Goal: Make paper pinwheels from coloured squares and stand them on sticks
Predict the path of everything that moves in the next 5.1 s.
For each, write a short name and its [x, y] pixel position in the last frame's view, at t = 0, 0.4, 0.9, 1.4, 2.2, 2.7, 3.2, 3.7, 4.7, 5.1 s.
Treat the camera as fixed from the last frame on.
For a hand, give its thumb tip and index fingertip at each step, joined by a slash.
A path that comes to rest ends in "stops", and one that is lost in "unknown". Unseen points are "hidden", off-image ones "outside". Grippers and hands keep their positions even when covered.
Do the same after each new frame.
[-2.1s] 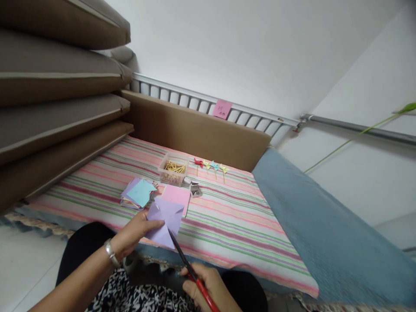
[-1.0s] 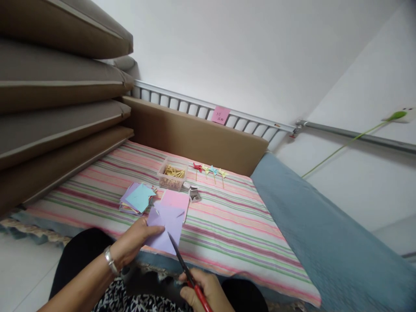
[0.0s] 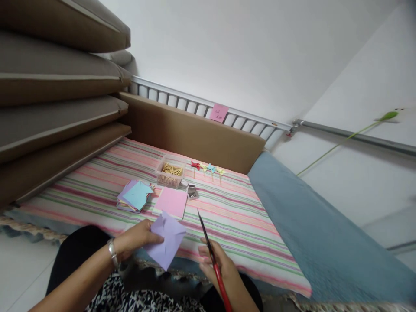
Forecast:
purple paper square: [166, 239] [172, 239] [164, 227] [158, 223] [159, 227] [159, 226] [160, 226] [157, 223] [177, 233] [167, 226]
red-handled scissors: [213, 258] [199, 234] [192, 237] [191, 274] [190, 277] [189, 277] [189, 276] [189, 276] [201, 232] [194, 243]
left hand: [165, 239]/[167, 238] [167, 232]/[170, 236] [168, 226]/[171, 221] [160, 221]/[163, 217] [163, 225]/[166, 218] [162, 225]/[166, 217] [161, 225]/[165, 218] [160, 221]/[163, 216] [171, 231]/[175, 234] [170, 226]/[172, 221]
right hand: [202, 265]/[200, 242] [187, 234]/[190, 219] [181, 236]/[186, 223] [180, 280]/[177, 273] [177, 283]/[175, 277] [177, 284]/[175, 277] [175, 285]/[175, 279] [185, 287]/[180, 286] [190, 234]/[196, 221] [182, 245]/[186, 229]

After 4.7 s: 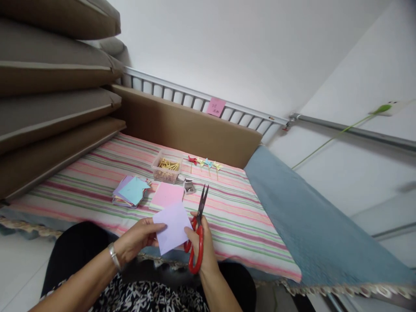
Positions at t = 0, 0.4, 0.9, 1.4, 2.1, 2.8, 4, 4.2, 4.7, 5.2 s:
purple paper square: [173, 227] [163, 221] [157, 219] [158, 221] [158, 222] [159, 222] [156, 216] [160, 224] [171, 209] [172, 185]
red-handled scissors: [198, 225] [190, 236] [186, 267] [185, 268] [182, 269] [184, 270] [204, 261] [207, 241] [195, 188] [183, 169]
left hand: [167, 225]/[172, 228] [167, 220]/[169, 215] [160, 218]/[162, 212] [161, 220]/[163, 213] [160, 221]/[163, 215] [160, 222]/[164, 215] [158, 214]/[161, 210] [163, 221]/[166, 218] [170, 201]/[173, 204] [172, 187]/[175, 186]
right hand: [187, 227]/[192, 215] [179, 238]/[183, 222] [176, 273]/[174, 265] [175, 272]/[174, 269] [173, 273]/[172, 268] [174, 276]/[173, 270] [194, 258]/[193, 254] [193, 243]/[196, 228] [186, 208]/[187, 193] [181, 189]/[187, 182]

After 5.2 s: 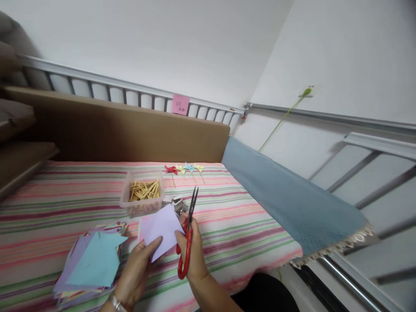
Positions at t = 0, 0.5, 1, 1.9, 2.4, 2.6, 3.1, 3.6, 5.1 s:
purple paper square: [162, 231] [146, 231] [146, 232] [156, 234] [164, 248] [162, 248] [151, 239] [151, 235] [155, 242]
red-handled scissors: [188, 229] [197, 247] [207, 249] [196, 245] stops
left hand: [164, 236]/[166, 229] [148, 231]/[148, 228] [147, 233]/[147, 228] [160, 239]/[163, 234] [146, 234]/[154, 233] [158, 244]/[164, 242] [154, 234]/[155, 228] [152, 236]/[153, 229] [158, 241]/[156, 234]
right hand: [177, 231]/[182, 215] [191, 247]/[191, 235] [209, 254]/[203, 236] [175, 235]/[173, 225] [175, 236]/[172, 234] [171, 235]/[169, 235] [163, 234]/[157, 226] [157, 260]/[150, 260] [165, 238]/[167, 219]

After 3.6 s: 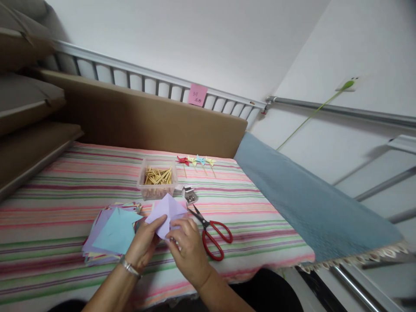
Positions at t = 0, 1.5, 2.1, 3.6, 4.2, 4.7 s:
purple paper square: [167, 216] [170, 222] [176, 230] [171, 222] [172, 225] [173, 225]
left hand: [168, 216]/[168, 211] [173, 222]/[170, 216] [177, 228]/[178, 223] [173, 222]/[170, 223] [177, 226]/[176, 228] [177, 229]/[177, 227]
right hand: [172, 238]/[166, 237] [179, 221]/[182, 204] [178, 231]/[176, 208] [181, 237]/[177, 238] [178, 231]/[177, 232] [179, 232]/[178, 232]

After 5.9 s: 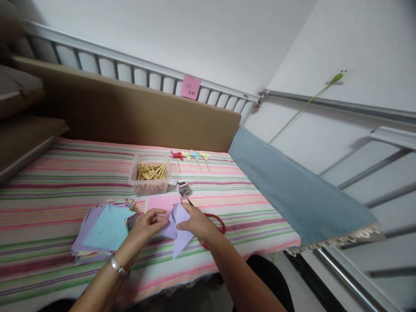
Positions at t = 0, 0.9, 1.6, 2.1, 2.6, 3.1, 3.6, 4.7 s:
purple paper square: [177, 226] [162, 217] [163, 217] [165, 220] [165, 220] [170, 226] [174, 230] [166, 223]
left hand: [169, 221]/[168, 216] [164, 215]/[164, 215] [163, 216]/[161, 218] [168, 220]/[168, 220] [169, 221]/[168, 223] [171, 229]/[167, 231] [174, 235]/[169, 236] [168, 220]/[168, 221]
right hand: [177, 229]/[173, 211] [177, 219]/[178, 203] [177, 233]/[170, 232] [171, 223]/[169, 225] [172, 222]/[170, 224] [176, 226]/[175, 200] [179, 235]/[170, 205] [171, 220]/[177, 202]

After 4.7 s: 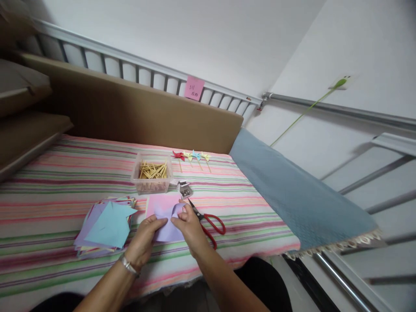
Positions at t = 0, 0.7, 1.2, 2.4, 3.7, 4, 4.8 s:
purple paper square: [168, 221] [166, 219] [166, 219] [168, 225] [172, 225] [157, 211] [160, 211]
left hand: [170, 218]/[170, 220] [168, 217]/[167, 218] [169, 219]/[167, 221] [174, 225]/[175, 225] [177, 224]/[176, 224] [159, 209]/[159, 210] [161, 209]/[161, 212]
right hand: [172, 218]/[178, 201] [179, 231]/[173, 218] [175, 231]/[172, 230] [177, 227]/[176, 228] [175, 230]/[173, 226] [189, 199]/[185, 199] [186, 192]/[184, 192]

